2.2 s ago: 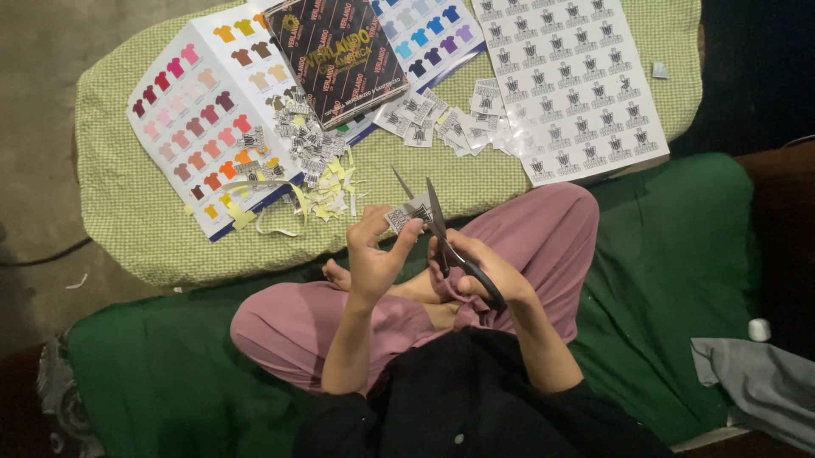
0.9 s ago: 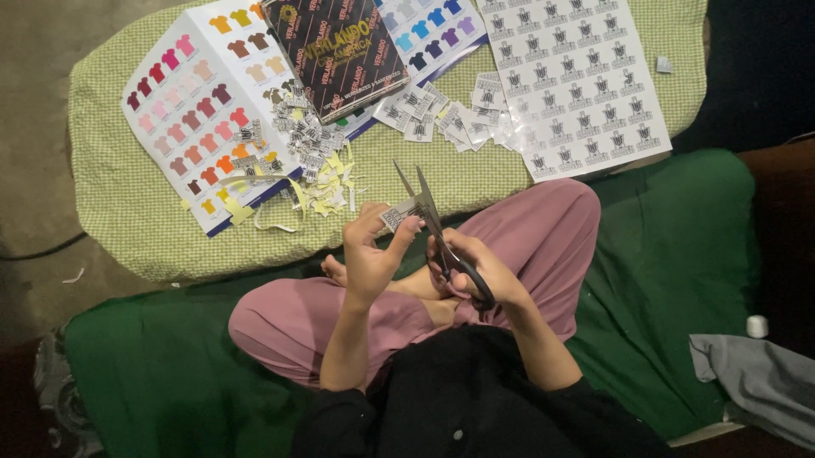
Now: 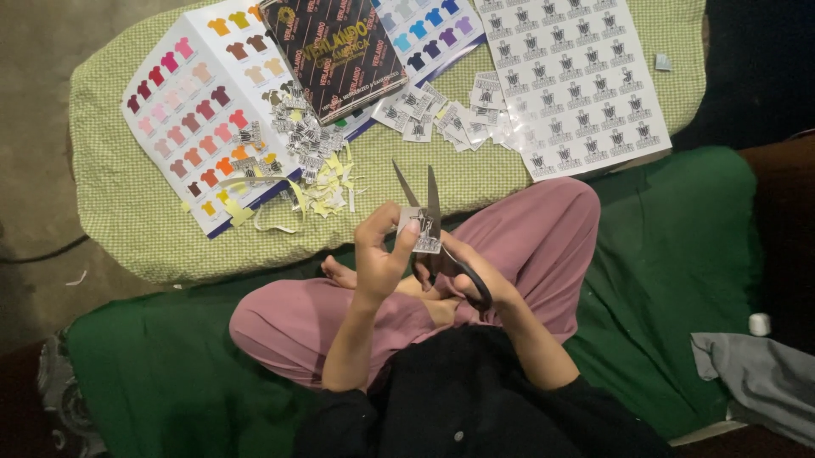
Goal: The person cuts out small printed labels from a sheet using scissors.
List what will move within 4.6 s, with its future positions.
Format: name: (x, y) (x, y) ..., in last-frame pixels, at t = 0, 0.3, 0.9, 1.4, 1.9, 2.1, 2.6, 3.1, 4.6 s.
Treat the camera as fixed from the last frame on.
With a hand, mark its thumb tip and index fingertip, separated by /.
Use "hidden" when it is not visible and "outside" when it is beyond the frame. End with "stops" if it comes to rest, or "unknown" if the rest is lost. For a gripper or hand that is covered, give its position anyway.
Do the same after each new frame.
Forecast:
small white printed label: (420, 232) (410, 233) (408, 234) (421, 232) (426, 230) (428, 230) (425, 233) (413, 231) (396, 204)
left hand: (418, 218)/(410, 237) (417, 219)/(409, 239) (414, 219)/(408, 240) (419, 219)/(412, 237) (421, 217)/(416, 238) (421, 217)/(420, 241) (418, 221)/(418, 241) (410, 219)/(407, 236) (402, 194)/(417, 223)
right hand: (466, 284)/(412, 244) (470, 286)/(414, 253) (460, 288)/(417, 264) (465, 283)/(410, 251) (448, 281)/(409, 241) (444, 289)/(408, 238) (438, 293)/(406, 249) (444, 292)/(413, 262) (438, 279)/(408, 245)

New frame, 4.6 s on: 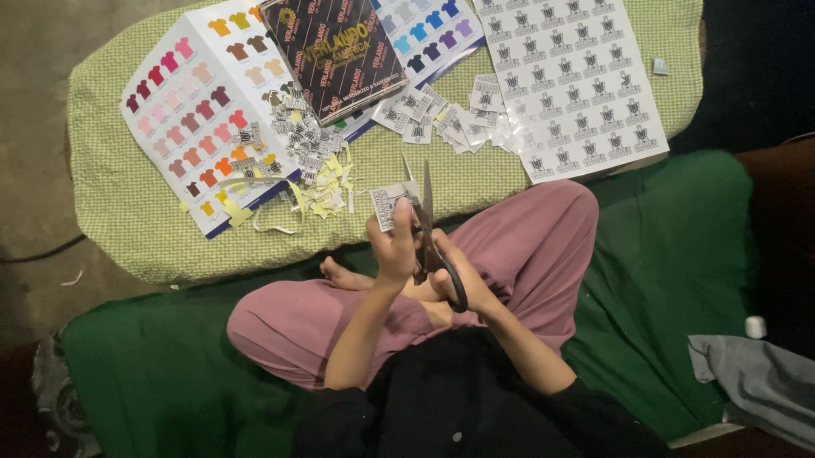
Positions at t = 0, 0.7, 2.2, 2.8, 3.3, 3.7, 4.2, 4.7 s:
small white printed label: (395, 205) (401, 215) (407, 223) (408, 221) (403, 219) (402, 216) (410, 217) (409, 220)
left hand: (401, 195)/(416, 223) (417, 204)/(409, 208) (424, 209)/(421, 220) (424, 210)/(424, 220) (417, 213)/(415, 221) (410, 210)/(413, 223) (427, 212)/(420, 220) (426, 213)/(422, 221)
right hand: (437, 280)/(406, 246) (445, 282)/(416, 251) (446, 289)/(415, 256) (452, 283)/(409, 241) (454, 288)/(414, 252) (452, 288)/(419, 258) (441, 280)/(413, 240) (455, 287)/(417, 241)

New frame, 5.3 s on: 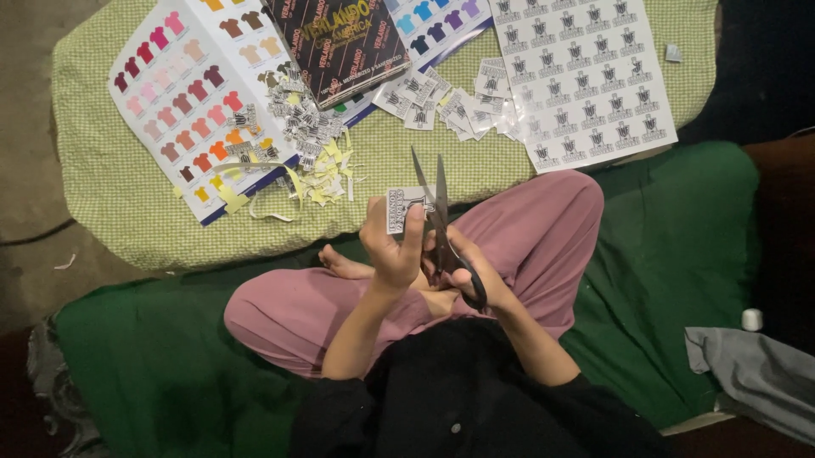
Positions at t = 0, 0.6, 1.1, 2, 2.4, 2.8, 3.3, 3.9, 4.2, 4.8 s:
right hand: (460, 285)/(421, 248) (460, 284)/(421, 253) (465, 290)/(420, 251) (465, 288)/(420, 251) (460, 292)/(422, 256) (463, 292)/(425, 259) stops

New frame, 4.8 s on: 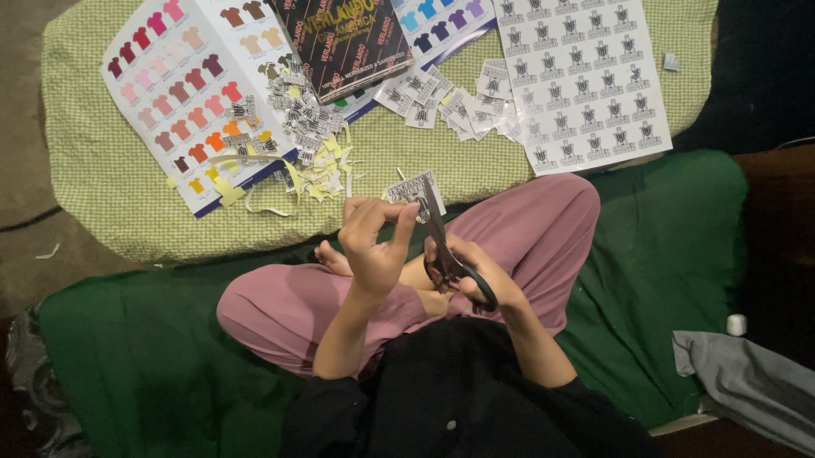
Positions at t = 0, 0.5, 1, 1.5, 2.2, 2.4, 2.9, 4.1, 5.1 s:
black-handled scissors: (438, 234) (439, 236) (439, 234) (441, 235) (441, 236) (440, 234) (441, 236) (498, 164) (521, 178)
small white printed label: (416, 195) (415, 195) (412, 196) (415, 203) (414, 204) (413, 218) (418, 218) (417, 212) (441, 204)
left hand: (418, 199)/(411, 220) (419, 200)/(412, 220) (421, 203)/(412, 217) (425, 209)/(415, 222) (427, 212)/(415, 222) (434, 216)/(422, 228) (436, 216)/(430, 220) (438, 211)/(421, 211) (446, 221)/(431, 222)
right hand: (470, 290)/(426, 261) (465, 289)/(426, 260) (462, 287)/(426, 259) (472, 294)/(425, 261) (470, 293)/(428, 260) (464, 297)/(420, 258) (459, 300)/(418, 254) (443, 211)/(469, 182) (466, 217)/(487, 183)

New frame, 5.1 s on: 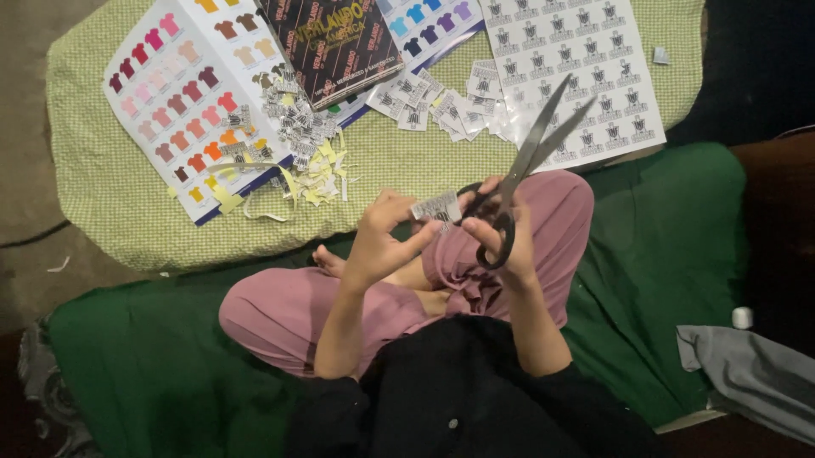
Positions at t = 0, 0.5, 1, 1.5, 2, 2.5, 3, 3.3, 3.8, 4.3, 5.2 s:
black-handled scissors: (513, 181) (494, 188) (431, 235) stops
small white printed label: (436, 209) (435, 196) (410, 194) (416, 197) (419, 198) (419, 201) (419, 201) (418, 201) (413, 199) stops
left hand: (440, 225)/(426, 226) (427, 202)/(425, 215) (408, 200)/(406, 221) (416, 205)/(410, 224) (419, 208)/(411, 229) (418, 210)/(415, 230) (416, 212)/(416, 232) (417, 211)/(417, 233) (416, 210)/(417, 232) (417, 214)/(419, 233) (413, 213)/(415, 239)
right hand: (461, 220)/(481, 187) (455, 216)/(467, 184) (433, 287)/(415, 244) (439, 286)/(416, 248) (440, 289)/(416, 253) (441, 287)/(420, 257) (437, 289)/(418, 259) (440, 287)/(419, 261) (427, 289)/(403, 251) (429, 285)/(406, 252) (428, 279)/(408, 258)

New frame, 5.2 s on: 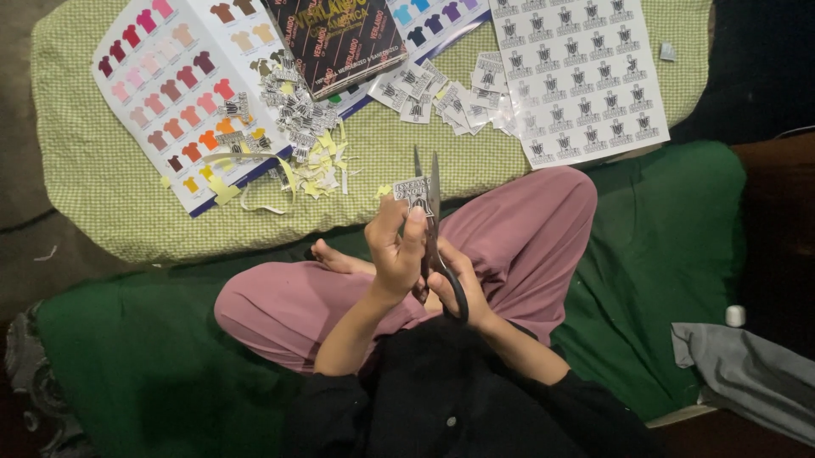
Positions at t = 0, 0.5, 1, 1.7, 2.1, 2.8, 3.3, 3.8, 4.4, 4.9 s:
small white printed label: (411, 196) (401, 200) (408, 212) (410, 216) (412, 215) (412, 215) (412, 216) (421, 209) stops
left hand: (415, 207)/(416, 234) (406, 196)/(408, 200) (414, 207)/(421, 214) (420, 212)/(427, 229) (421, 210)/(427, 231) (422, 211)/(429, 234) (420, 213)/(427, 237) (408, 198)/(412, 205) (418, 202)/(416, 225) (419, 203)/(413, 224)
right hand: (428, 275)/(407, 252) (440, 286)/(407, 248) (450, 290)/(411, 243) (448, 293)/(409, 250) (447, 288)/(408, 241) (443, 283)/(413, 233) (439, 284)/(408, 240) (444, 272)/(429, 240) (454, 282)/(413, 241) (444, 281)/(407, 244)

